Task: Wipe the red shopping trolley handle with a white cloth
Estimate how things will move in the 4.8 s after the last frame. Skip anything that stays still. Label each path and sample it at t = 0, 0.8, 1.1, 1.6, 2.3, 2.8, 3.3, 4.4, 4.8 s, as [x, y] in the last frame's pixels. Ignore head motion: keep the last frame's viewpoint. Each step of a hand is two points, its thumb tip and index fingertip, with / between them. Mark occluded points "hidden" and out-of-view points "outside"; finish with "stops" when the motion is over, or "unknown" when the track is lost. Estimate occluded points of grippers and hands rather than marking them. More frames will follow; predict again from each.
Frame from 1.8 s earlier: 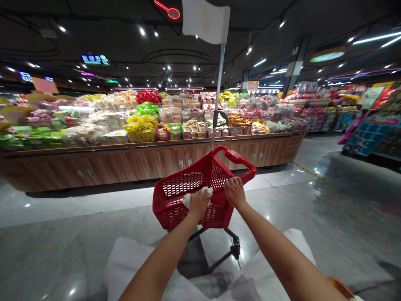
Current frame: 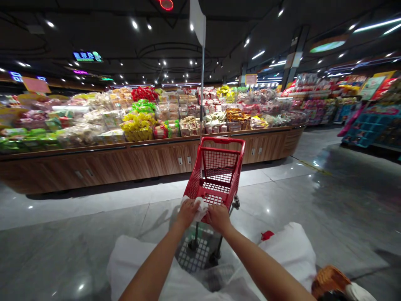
red shopping trolley: [214, 186] [215, 182] [213, 182] [212, 185] [205, 189] [198, 188] [196, 190] [198, 194] [199, 191]
white cloth: [196, 207] [212, 207] [203, 206] [213, 214] [195, 198] [196, 196] [172, 185] [171, 193] [150, 180]
left hand: [197, 209]/[201, 202] [213, 209]/[215, 204] [201, 207]/[205, 203] [204, 212]/[214, 212] [192, 202]/[199, 195] [203, 201]/[201, 194] [171, 185]/[175, 183] [159, 197]/[169, 196] [148, 186]/[152, 182]
right hand: [207, 212]/[208, 212] [224, 207]/[225, 208] [223, 206]/[224, 208] [234, 205]/[237, 211] [211, 216]/[211, 216] [227, 204]/[227, 208] [227, 203]/[229, 207] [223, 191]/[224, 195] [220, 191]/[215, 189]

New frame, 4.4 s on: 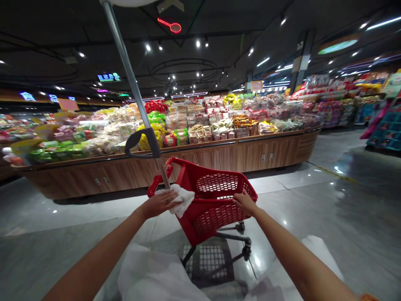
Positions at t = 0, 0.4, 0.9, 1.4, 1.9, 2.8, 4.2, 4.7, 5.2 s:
red shopping trolley: [207, 201] [208, 199] [219, 193] [224, 188] [227, 185] [232, 186] [226, 185] [221, 189] [220, 189]
white cloth: [180, 200] [161, 187] [183, 189] [199, 176] [208, 177] [213, 174] [216, 192] [207, 185] [222, 197]
left hand: [169, 204]/[179, 203] [158, 193]/[163, 189] [192, 194]/[194, 187] [197, 180]/[201, 173] [213, 185]/[213, 180] [213, 173]/[212, 172] [216, 198]/[217, 190] [202, 184]/[205, 184] [217, 196]/[220, 191]
right hand: [232, 199]/[233, 203] [229, 199]/[224, 197] [201, 187]/[197, 189] [229, 186]/[227, 185] [212, 191]/[217, 192] [247, 186]/[243, 189] [226, 187]/[220, 186] [237, 184]/[229, 188] [223, 199]/[224, 204]

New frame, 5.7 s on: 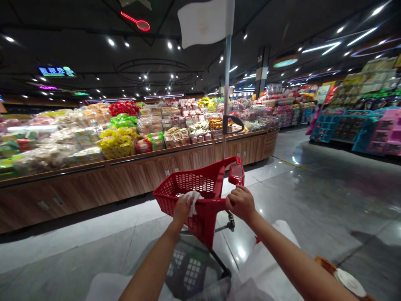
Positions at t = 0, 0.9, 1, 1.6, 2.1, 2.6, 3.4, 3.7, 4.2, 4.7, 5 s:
red shopping trolley: [197, 201] [198, 201] [197, 202] [193, 201] [191, 201] [184, 203] [191, 200] [196, 201] [200, 198] [206, 198] [207, 194]
white cloth: [192, 201] [206, 201] [215, 200] [197, 203] [172, 212] [206, 196] [181, 213] [188, 219] [182, 229] [190, 225] [204, 225]
left hand: [190, 198]/[193, 196] [206, 203]/[206, 198] [218, 201]/[218, 196] [199, 205]/[199, 200] [171, 214]/[172, 207] [208, 197]/[208, 191] [182, 213]/[184, 208] [183, 227]/[188, 216] [179, 233]/[184, 224] [186, 228]/[191, 221] [212, 230]/[209, 219]
right hand: [226, 196]/[229, 203] [224, 196]/[224, 194] [225, 196]/[224, 193] [221, 193]/[221, 193] [220, 188]/[219, 189] [215, 191]/[214, 190] [203, 202]/[199, 200] [211, 210]/[204, 201] [203, 225]/[199, 212] [212, 231]/[215, 229] [212, 225]/[211, 225]

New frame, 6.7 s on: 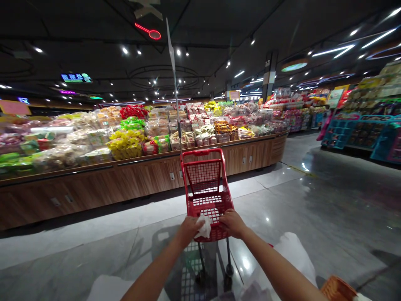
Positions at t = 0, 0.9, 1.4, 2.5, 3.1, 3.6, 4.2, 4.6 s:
red shopping trolley: [208, 199] [205, 201] [203, 203] [196, 203] stops
white cloth: [202, 227] [204, 234] [189, 203] [201, 216] [202, 215] [206, 216] [179, 207] [204, 216]
left hand: [200, 229]/[205, 223] [204, 241]/[212, 232] [184, 204]/[192, 201] [205, 218]/[205, 213] [207, 218]/[204, 207] [217, 221]/[215, 209] [183, 208]/[180, 202] [213, 220]/[209, 211]
right hand: [220, 225]/[221, 225] [229, 231]/[227, 227] [232, 225]/[228, 221] [226, 223]/[225, 223] [228, 221]/[226, 220] [225, 219]/[223, 219] stops

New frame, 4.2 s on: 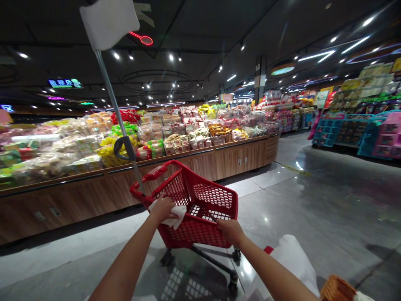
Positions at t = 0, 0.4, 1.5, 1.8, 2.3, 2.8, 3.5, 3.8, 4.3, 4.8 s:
red shopping trolley: [191, 209] [189, 209] [186, 216] [190, 220] [191, 211] [198, 199] [207, 201] [211, 197] [208, 199] [201, 199]
white cloth: [173, 215] [200, 223] [183, 225] [131, 228] [146, 215] [192, 214] [182, 199] [189, 196] [188, 198] [183, 199]
left hand: [178, 216]/[175, 209] [210, 226]/[205, 217] [186, 221]/[193, 215] [134, 239]/[148, 231] [155, 209]/[155, 207] [192, 211]/[197, 201] [189, 189]/[189, 185] [195, 188]/[193, 184] [196, 183]/[194, 185] [201, 190]/[200, 188]
right hand: [220, 225]/[220, 226] [220, 225]/[219, 226] [212, 226]/[208, 221] [217, 220]/[212, 213] [170, 210]/[167, 200] [201, 191]/[202, 195] [226, 189]/[226, 176] [203, 199]/[205, 188] [211, 199]/[208, 190] [209, 196]/[205, 189]

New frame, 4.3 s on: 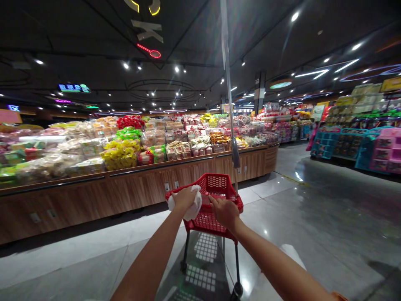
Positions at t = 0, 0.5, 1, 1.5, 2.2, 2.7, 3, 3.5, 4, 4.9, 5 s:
red shopping trolley: [209, 205] [202, 205] [195, 206] [190, 208] [189, 209] [188, 210] [189, 209] [196, 211] [195, 211] [190, 220] [189, 221]
white cloth: [190, 203] [185, 204] [179, 207] [172, 209] [169, 213] [172, 211] [166, 213] [173, 225] [199, 225] [191, 225] [190, 227]
left hand: [198, 189]/[196, 191] [203, 196]/[202, 194] [197, 200]/[199, 196] [192, 202]/[193, 199] [179, 197]/[179, 200] [191, 201]/[192, 198] [170, 198]/[171, 204] [175, 215]/[174, 216] [192, 221]/[198, 211] [196, 221]/[195, 217] [196, 221]/[194, 217]
right hand: [212, 205]/[209, 196] [211, 202]/[206, 195] [204, 202]/[201, 196] [200, 202]/[198, 197] [199, 202]/[197, 196] [199, 204]/[197, 198] [200, 203]/[197, 196] [218, 198]/[212, 194] [210, 204]/[204, 204] [226, 204]/[228, 211] [228, 202]/[230, 209]

